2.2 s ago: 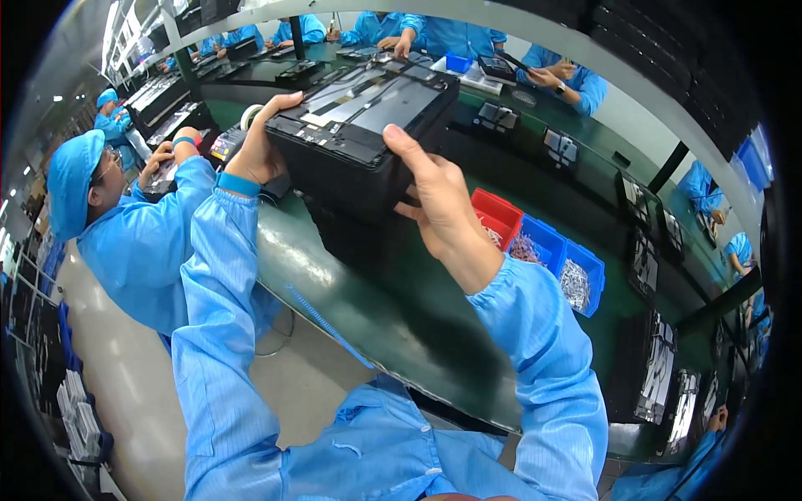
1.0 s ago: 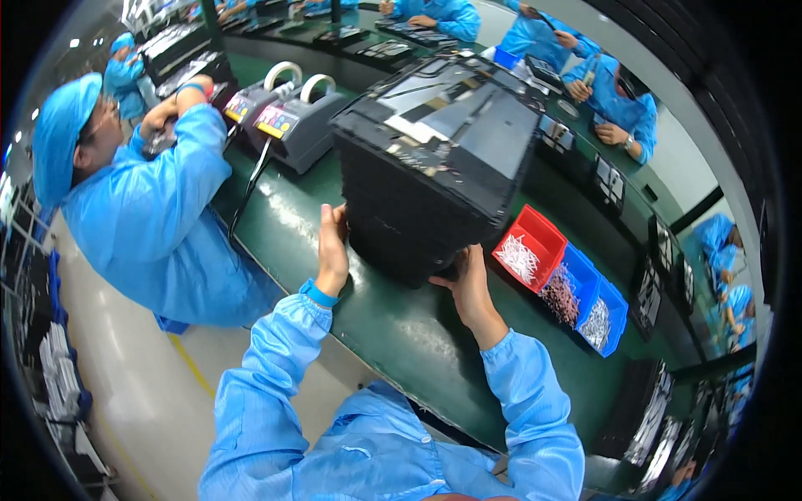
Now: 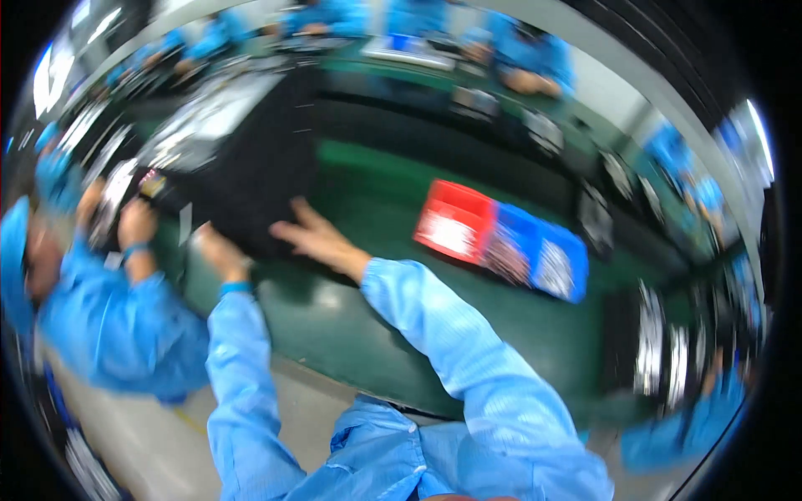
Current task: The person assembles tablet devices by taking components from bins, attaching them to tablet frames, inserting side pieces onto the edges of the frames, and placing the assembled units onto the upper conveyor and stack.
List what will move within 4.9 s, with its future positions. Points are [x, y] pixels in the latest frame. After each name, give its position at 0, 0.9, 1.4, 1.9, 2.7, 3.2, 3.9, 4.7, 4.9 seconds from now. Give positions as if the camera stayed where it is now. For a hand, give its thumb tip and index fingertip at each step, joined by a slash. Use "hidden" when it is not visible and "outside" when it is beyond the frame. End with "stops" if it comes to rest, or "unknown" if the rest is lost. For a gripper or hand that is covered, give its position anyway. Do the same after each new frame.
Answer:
tall stack of tablets in black trays: [238, 157] [218, 153] stops
open tablet frame on black tray: hidden [576, 201] [579, 296] [503, 382] [510, 383] stops
tiny component with pink tab: hidden hidden [484, 261] [477, 249] [494, 372] [489, 364] [490, 373] [483, 355] [483, 356]
left hand: [200, 227]/[204, 220] [472, 292]/[474, 275] [479, 266]/[480, 259] [478, 252]/[471, 252] [490, 374]/[489, 371] [484, 367]/[482, 360] [476, 375]/[486, 366] [472, 354]/[465, 352] [472, 356]/[465, 353]
right hand: [272, 230]/[296, 200] [596, 217]/[593, 224] [619, 338]/[608, 340] [528, 436]/[519, 439] [531, 347]/[532, 327] [499, 390]/[499, 365] [498, 378]/[502, 371] [490, 366]/[494, 361] [491, 366]/[493, 360]

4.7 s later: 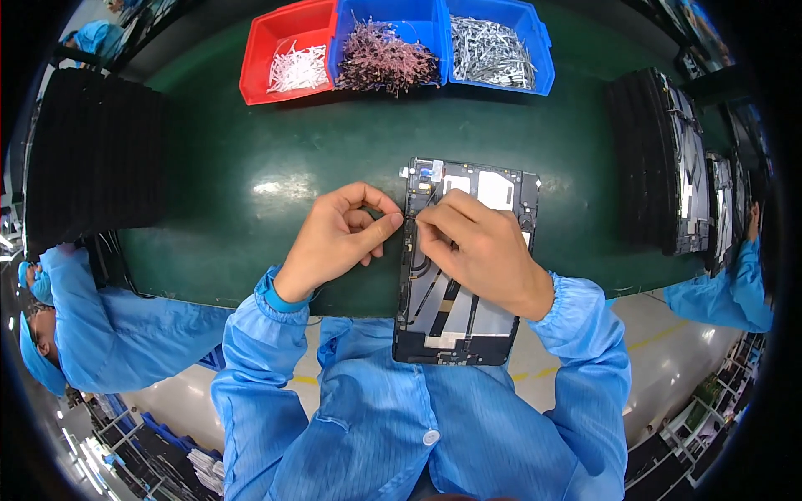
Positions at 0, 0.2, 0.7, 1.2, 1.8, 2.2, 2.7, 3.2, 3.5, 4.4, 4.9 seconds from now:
left hand: [399, 218]/[393, 215] [401, 220]/[393, 217] [396, 225]/[390, 220] [404, 222]/[387, 218] [395, 219]/[389, 219] [394, 221]/[388, 220] [393, 221]/[390, 220] [411, 216]/[399, 200] [411, 218]/[398, 200] [401, 175]/[404, 174] [388, 167]/[391, 159]
right hand: [430, 231]/[432, 224] [432, 231]/[431, 223] [426, 233]/[429, 225] [424, 237]/[436, 231] [423, 235]/[431, 228] [423, 238]/[435, 230] [430, 232]/[430, 228] [445, 225]/[453, 222] [508, 163]/[512, 166] [518, 66]/[516, 58] [538, 74]/[537, 68]

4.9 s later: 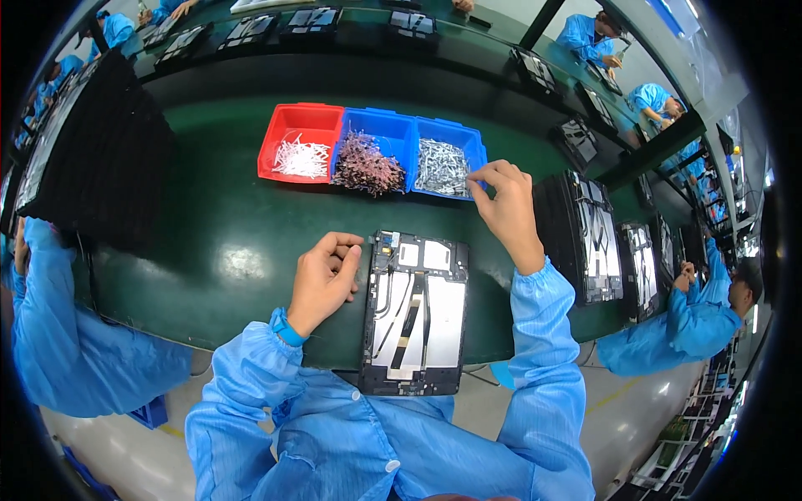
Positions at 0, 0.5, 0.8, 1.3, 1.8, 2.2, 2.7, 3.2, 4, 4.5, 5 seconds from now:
open tablet frame on black tray: [415, 313] [415, 313] [415, 313] [415, 313] [415, 313] [413, 327] [380, 235] [366, 233] [366, 236] [375, 238] [379, 243]
thin silver side strip: [464, 178] [421, 228] [400, 262] [400, 268] [442, 291] [443, 296] [470, 308] [415, 300] [417, 303] [424, 302] [433, 305]
left hand: [358, 250]/[360, 245] [383, 253]/[380, 241] [388, 255]/[386, 256] [384, 253]/[385, 264] [335, 259]/[323, 230] [406, 315]/[405, 306] [374, 292]/[376, 263] [380, 281]/[357, 239] [367, 285]/[365, 292] [384, 285]/[366, 242] [392, 290]/[370, 244]
right hand: [475, 185]/[475, 180] [435, 232]/[436, 232] [412, 267]/[414, 265] [416, 271]/[419, 267] [445, 283]/[447, 281] [450, 290]/[452, 292] [482, 298]/[480, 298] [418, 296]/[417, 293] [421, 301]/[426, 301] [426, 296]/[429, 297] [432, 291]/[434, 271]

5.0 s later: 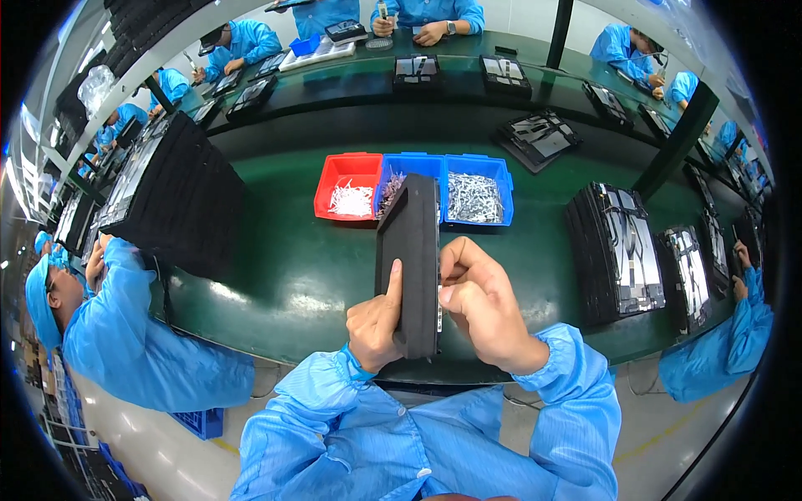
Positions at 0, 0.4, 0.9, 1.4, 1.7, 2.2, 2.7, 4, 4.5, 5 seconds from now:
open tablet frame on black tray: [414, 266] [394, 259] [532, 273] [642, 246] [636, 240] stops
open tablet frame on black tray: [539, 138] [539, 138] [539, 138] [539, 138] [539, 138] [487, 131] [474, 120] [483, 335] [475, 327] [471, 338]
thin silver side strip: [440, 307] [407, 300] hidden hidden hidden hidden hidden hidden hidden hidden
tiny component with pink tab: hidden hidden hidden hidden hidden hidden hidden [373, 214] [444, 318] [461, 328]
left hand: [424, 305]/[398, 262] [407, 305]/[401, 282] [472, 321]/[467, 265] [437, 302]/[434, 284] [433, 303]/[429, 287] [435, 294]/[433, 283] [436, 299]/[437, 289] [369, 219]/[369, 214] [433, 319]/[436, 313] [454, 332]/[454, 325]
right hand: [439, 295]/[440, 278] [426, 327]/[433, 274] [592, 289]/[594, 263] [673, 250]/[668, 244] [670, 225]/[677, 213] [506, 134]/[526, 145] [504, 124]/[509, 127] [518, 348]/[512, 346] [515, 278]/[527, 259] [498, 292]/[495, 275]

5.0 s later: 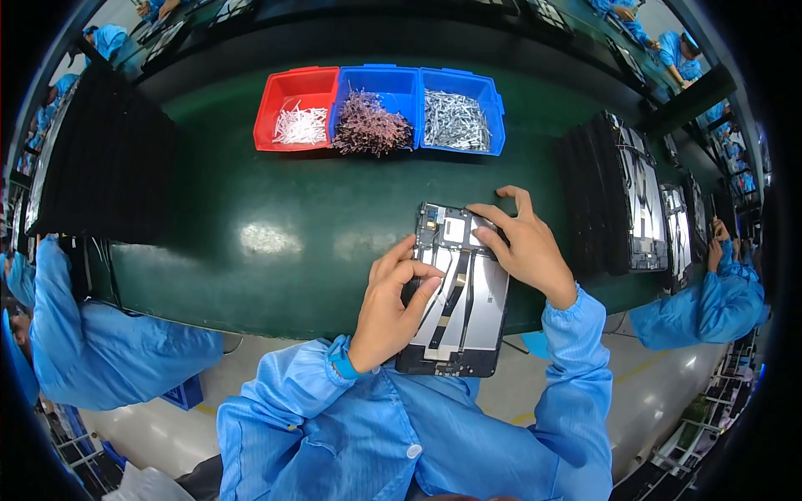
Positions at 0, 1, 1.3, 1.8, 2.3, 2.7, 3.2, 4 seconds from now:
open tablet frame on black tray: [456, 291] [424, 286] stops
tiny component with pink tab: [442, 277] [381, 269] [381, 269] [386, 269] [383, 244] stops
left hand: [435, 283]/[434, 274] [374, 272]/[377, 261] [372, 272]/[374, 259] [371, 273]/[377, 260] [366, 260]/[360, 231] [368, 248]/[364, 246] stops
right hand: [483, 233]/[478, 212] [389, 285]/[389, 269] [388, 279]/[390, 268] [397, 282]/[397, 270] [395, 256]/[396, 249] [391, 258]/[392, 250] [387, 256]/[392, 250] [394, 257]/[400, 253]

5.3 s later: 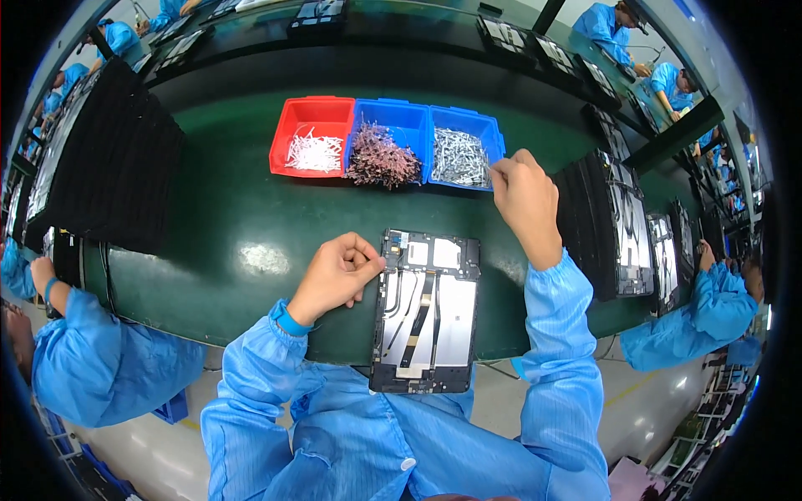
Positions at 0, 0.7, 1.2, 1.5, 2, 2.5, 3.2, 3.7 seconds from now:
open tablet frame on black tray: [426, 312] [425, 313] [425, 313] [425, 313] [427, 328] [402, 240] [387, 241] [392, 248]
thin silver side strip: [486, 165] [402, 263] [437, 247] [446, 265] [450, 272] [461, 299] [418, 310] [422, 316]
left hand: [384, 262]/[375, 263] [393, 257]/[393, 260] [319, 163]/[327, 168] [329, 209]/[333, 205] [420, 313]/[423, 309] [392, 286]/[390, 255] [388, 285]/[383, 266] [389, 287]/[378, 247]
right hand: [497, 173]/[500, 175] [414, 271]/[413, 265] [438, 252]/[442, 249] [453, 264]/[454, 265] [456, 271]/[458, 272] [469, 290]/[471, 289] [421, 307]/[431, 306] [426, 310]/[437, 313]

